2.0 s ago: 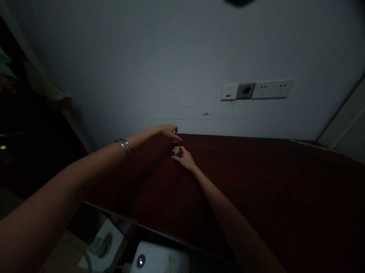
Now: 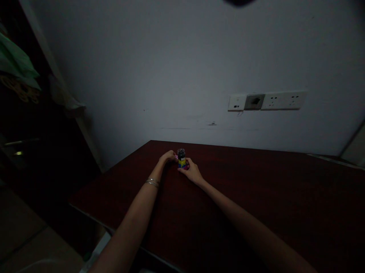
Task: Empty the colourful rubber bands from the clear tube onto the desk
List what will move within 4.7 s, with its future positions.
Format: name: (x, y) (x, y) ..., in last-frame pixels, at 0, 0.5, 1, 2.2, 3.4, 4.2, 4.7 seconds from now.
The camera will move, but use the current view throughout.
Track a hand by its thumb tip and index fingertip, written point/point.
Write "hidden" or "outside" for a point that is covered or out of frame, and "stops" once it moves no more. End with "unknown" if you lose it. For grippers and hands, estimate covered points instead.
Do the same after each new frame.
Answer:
clear tube of colourful rubber bands: (182, 159) (182, 160) (181, 160) (181, 161) (182, 162) (182, 161) (185, 145)
left hand: (177, 162)/(176, 160) (181, 139)/(180, 139) (178, 154)/(183, 151) (184, 162)/(184, 159) (184, 162)/(185, 159) (184, 162)/(185, 159) (188, 146)/(187, 144)

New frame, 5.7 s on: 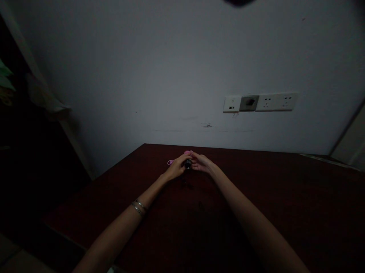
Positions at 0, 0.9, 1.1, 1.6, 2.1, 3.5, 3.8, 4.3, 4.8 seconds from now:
clear tube of colourful rubber bands: (188, 159) (189, 151) (190, 149) (192, 147) (191, 147) (191, 147) (189, 149) (192, 147) (192, 145)
left hand: (187, 166)/(194, 158) (176, 164)/(179, 160) (178, 165)/(181, 163) (186, 168)/(184, 154) (183, 167)/(182, 159) (186, 164)/(186, 156) (189, 166)/(188, 159) (186, 161)/(185, 165) (183, 162)/(185, 156)
right hand: (190, 152)/(190, 157) (188, 153)/(189, 145) (188, 151)/(190, 144) stops

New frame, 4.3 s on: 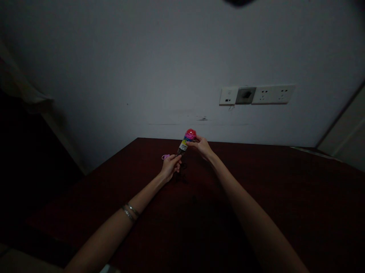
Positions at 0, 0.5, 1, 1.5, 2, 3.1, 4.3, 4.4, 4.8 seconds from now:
left hand: (181, 156)/(180, 160) (178, 157)/(180, 151) (179, 159)/(181, 153) (176, 156)/(178, 154) (180, 162)/(181, 150) (179, 162)/(182, 151) (178, 161)/(181, 151) (178, 162)/(181, 152) (179, 166)/(182, 153)

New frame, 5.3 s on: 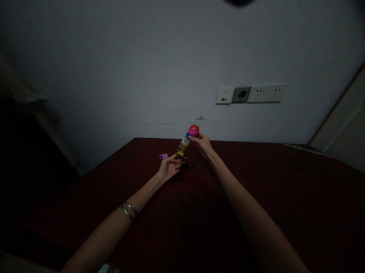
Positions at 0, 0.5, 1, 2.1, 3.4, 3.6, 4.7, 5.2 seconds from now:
clear tube of colourful rubber bands: (189, 138) (188, 136) (186, 140) (185, 130) (192, 133) (192, 133) (194, 137) (187, 139)
left hand: (177, 161)/(179, 155) (179, 156)/(178, 161) (181, 159)/(179, 156) (168, 145)/(177, 143) (173, 146)/(178, 146) (178, 150)/(181, 146) (186, 161)/(188, 153) (185, 155)/(185, 148)
right hand: (189, 137)/(190, 133) (188, 137)/(189, 132) (185, 143)/(186, 135) (182, 134)/(193, 116) (190, 130)/(198, 122) (191, 131)/(199, 123) (192, 136)/(198, 125) (185, 139)/(190, 129)

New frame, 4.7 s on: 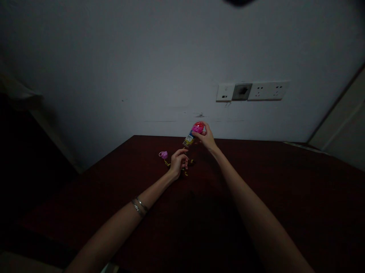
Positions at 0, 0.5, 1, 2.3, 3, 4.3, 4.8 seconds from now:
clear tube of colourful rubber bands: (194, 134) (186, 137) (188, 139) (184, 140) (190, 138) (189, 139) (191, 134)
left hand: (186, 158)/(187, 151) (185, 153)/(184, 146) (189, 159)/(189, 151) (189, 159)/(189, 152) (190, 159)/(190, 149) (188, 159)/(189, 147) (177, 150)/(180, 149)
right hand: (192, 133)/(198, 122) (184, 136)/(190, 126) (186, 138)/(190, 128) (187, 135)/(188, 129) (193, 130)/(194, 125) (193, 131)/(194, 126) (194, 128)/(197, 120)

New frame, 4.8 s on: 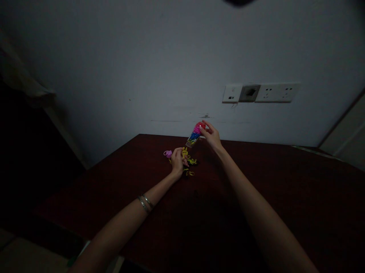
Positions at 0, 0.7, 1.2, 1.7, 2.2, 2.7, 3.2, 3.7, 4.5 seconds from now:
clear tube of colourful rubber bands: (196, 134) (184, 147) (186, 147) (190, 137) (192, 140) (195, 143) (193, 142) (195, 140) (197, 137)
left hand: (182, 150)/(184, 148) (175, 147)/(184, 146) (176, 147)/(187, 148) (183, 150)/(183, 152) (181, 150)/(182, 149) (180, 151)/(182, 146) (180, 152)/(183, 148) (183, 156)/(185, 152) (188, 162)/(191, 144)
right hand: (199, 128)/(202, 120) (186, 146)/(181, 139) (188, 147)/(183, 141) (192, 136)/(190, 127) (192, 136)/(192, 129) (195, 136)/(196, 131) (194, 136)/(196, 130) unknown

